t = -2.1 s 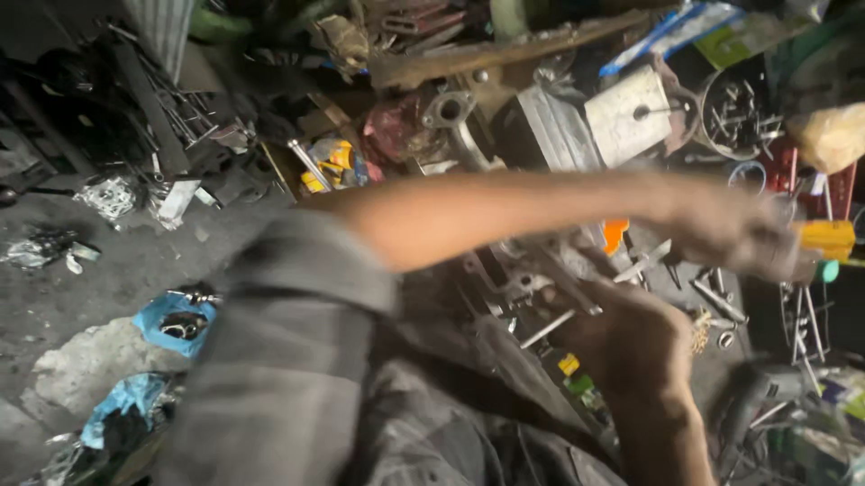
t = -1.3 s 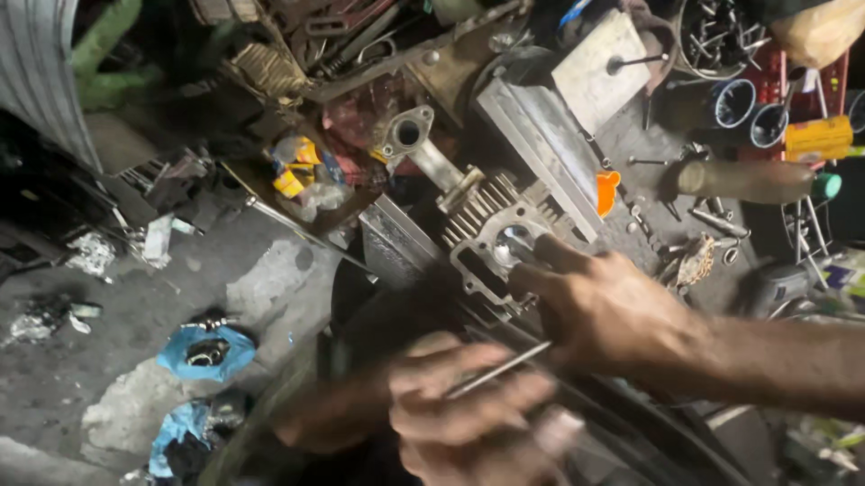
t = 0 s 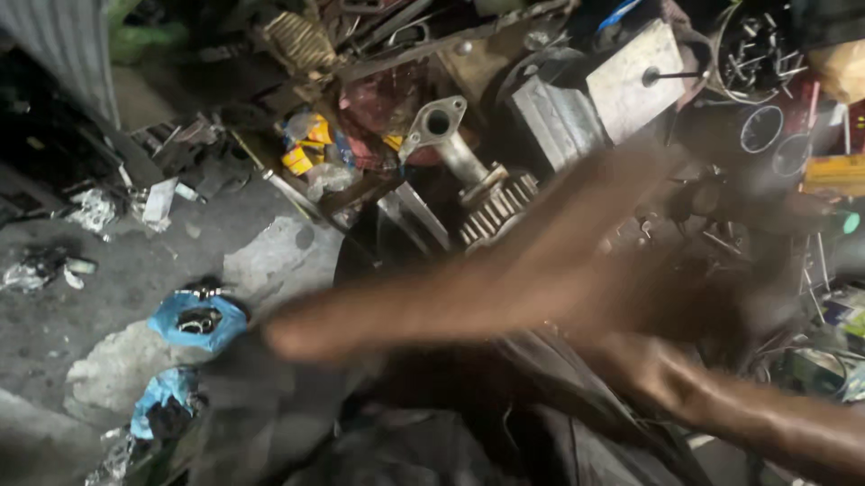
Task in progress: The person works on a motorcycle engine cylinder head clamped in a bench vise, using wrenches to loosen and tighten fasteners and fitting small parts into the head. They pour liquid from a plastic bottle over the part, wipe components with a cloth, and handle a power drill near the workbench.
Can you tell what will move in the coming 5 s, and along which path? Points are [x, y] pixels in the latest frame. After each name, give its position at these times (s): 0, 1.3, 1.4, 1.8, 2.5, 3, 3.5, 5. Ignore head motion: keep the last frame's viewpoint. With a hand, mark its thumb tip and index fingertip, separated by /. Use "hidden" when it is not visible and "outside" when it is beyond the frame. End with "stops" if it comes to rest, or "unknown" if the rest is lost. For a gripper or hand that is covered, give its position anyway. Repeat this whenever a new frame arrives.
leopard-print cloth: [696, 285] [696, 285] [696, 285] [696, 285] [696, 285] [696, 285] [698, 291] [498, 201]
steel valve seat cutter tool: hidden [606, 298] [615, 302] [635, 322] [686, 375] [635, 323] [703, 266] [703, 266]
left hand: [777, 300]/[832, 236] [401, 207]/[394, 196] [398, 215]/[382, 206] [387, 221]/[358, 219] [661, 372]/[719, 357] [599, 309]/[595, 299] [648, 309]/[680, 281] [526, 343]/[525, 304]
right hand: [531, 298]/[533, 263] [615, 281]/[627, 282] [611, 281]/[628, 287] [607, 285]/[624, 288] [692, 332]/[706, 323] [631, 347]/[628, 329] [716, 279]/[712, 263] [534, 258]/[512, 216]

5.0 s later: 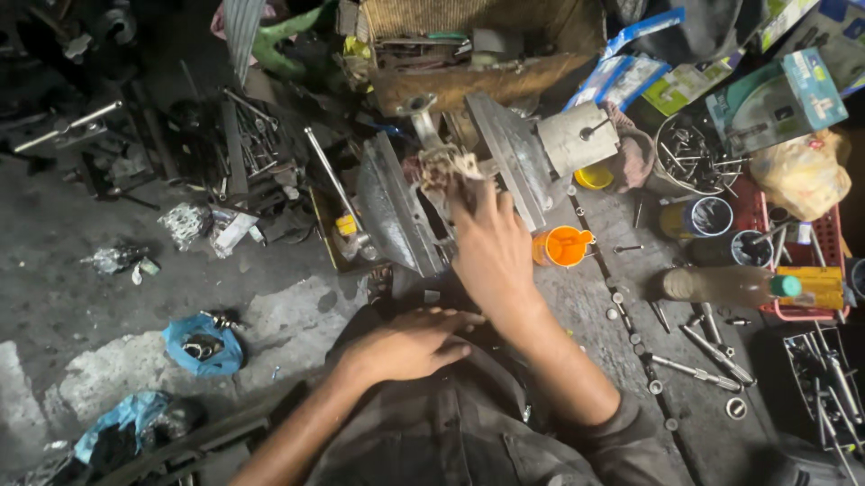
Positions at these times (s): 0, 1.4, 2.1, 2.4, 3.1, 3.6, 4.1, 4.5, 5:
leopard-print cloth: [446, 171] [471, 225] [635, 328] stops
engine valve: [629, 248] [629, 248] [641, 254] hidden hidden hidden hidden [638, 299] [623, 306]
left hand: [466, 352]/[476, 320] [402, 212]/[402, 190] [382, 193]/[376, 188] [454, 275]/[469, 230] [432, 218]/[425, 212] [392, 233]/[387, 224] [411, 193]/[414, 187] [622, 290]/[632, 290] [596, 290]/[609, 298]
right hand: [476, 242]/[457, 189] [470, 254]/[466, 219] [637, 243]/[653, 249] [545, 286]/[550, 270] [751, 301]/[758, 275] [733, 297]/[744, 276] outside/[822, 285] [684, 357]/[656, 275] [614, 386]/[599, 294]

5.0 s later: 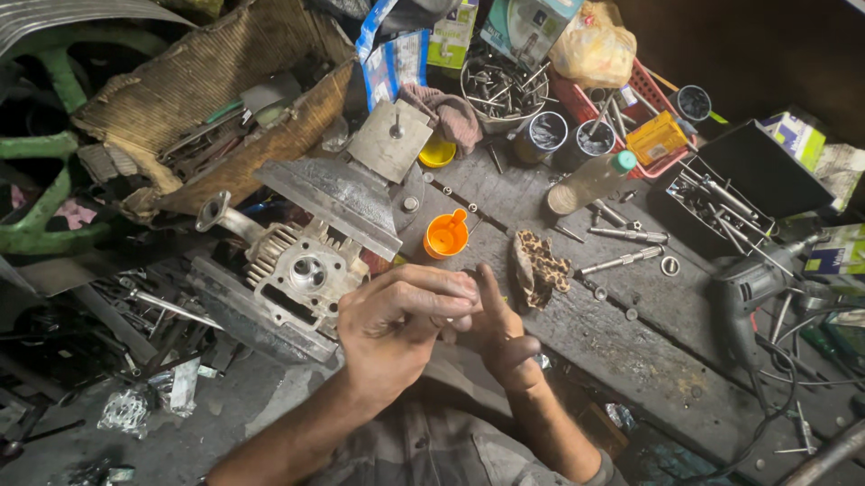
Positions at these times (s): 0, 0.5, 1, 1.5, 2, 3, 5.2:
orange plastic cup: [446, 235] [446, 235] [446, 235] [446, 235] [446, 235] [446, 235] [499, 178]
engine valve: [468, 308] [462, 285] [468, 306] [439, 297] [414, 306] [337, 346] hidden
left hand: [449, 297]/[457, 304] [456, 301]/[443, 303] [454, 308]/[436, 304] [436, 313]/[413, 299] [404, 312]/[384, 305] [364, 390]/[361, 408] unknown
right hand: [537, 347]/[487, 264] [481, 347]/[476, 267] [506, 364]/[491, 271] [459, 317]/[443, 278] [466, 354]/[459, 271] [380, 348]/[399, 323] [480, 193]/[539, 153]

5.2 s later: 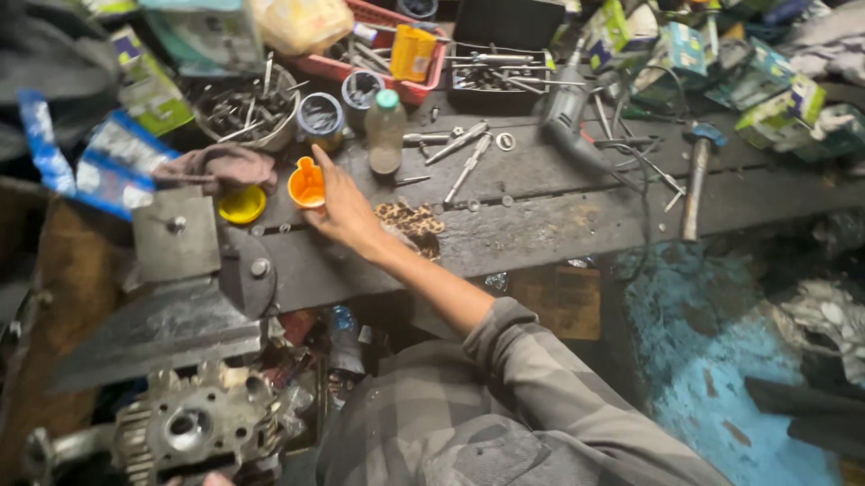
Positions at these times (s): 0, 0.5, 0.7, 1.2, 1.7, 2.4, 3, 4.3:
right hand: [303, 210]/[318, 141] [450, 174]/[461, 160] [524, 92]/[533, 72] [551, 110]/[552, 112] [302, 378]/[285, 377] [297, 376]/[304, 350] [329, 362]/[306, 363] [316, 356]/[306, 352]

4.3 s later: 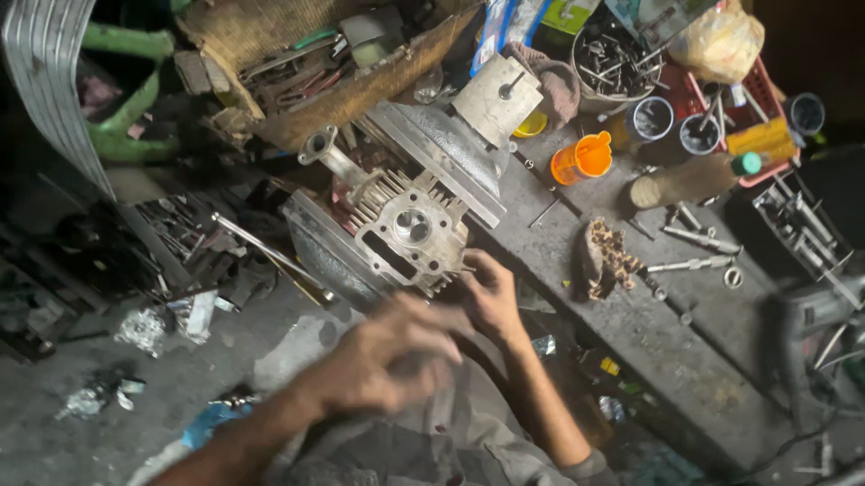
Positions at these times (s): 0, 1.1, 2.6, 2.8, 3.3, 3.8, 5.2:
plastic bottle with green cap: [692, 180] [692, 180] [696, 182] [558, 210] [568, 192] [618, 188] [671, 181]
left hand: [441, 352]/[457, 330] [446, 255]/[454, 241] unknown
right hand: [458, 271]/[452, 260] [467, 236]/[493, 204] [645, 168]/[724, 165] [531, 214]/[549, 212] [541, 206]/[537, 204] [579, 193]/[627, 192] [487, 223]/[533, 201]

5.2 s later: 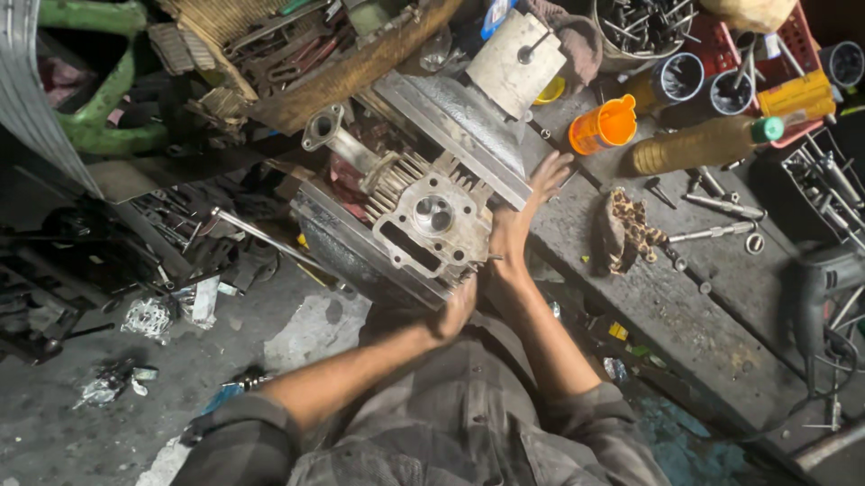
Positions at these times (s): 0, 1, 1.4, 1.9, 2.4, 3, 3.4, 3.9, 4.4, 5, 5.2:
engine valve: [439, 219] [446, 221] [447, 217] [445, 216] [445, 212] [437, 216] [430, 217] [421, 219] [425, 224] [436, 225] [438, 222]
right hand: [503, 198]/[552, 173] [470, 232]/[505, 192] [469, 230]/[499, 188] [496, 209]/[531, 174] [497, 203]/[541, 174] [493, 230]/[522, 186] [496, 223]/[526, 187] [510, 206]/[551, 176] [492, 217]/[530, 181] [503, 204]/[541, 181] [486, 213]/[521, 184]

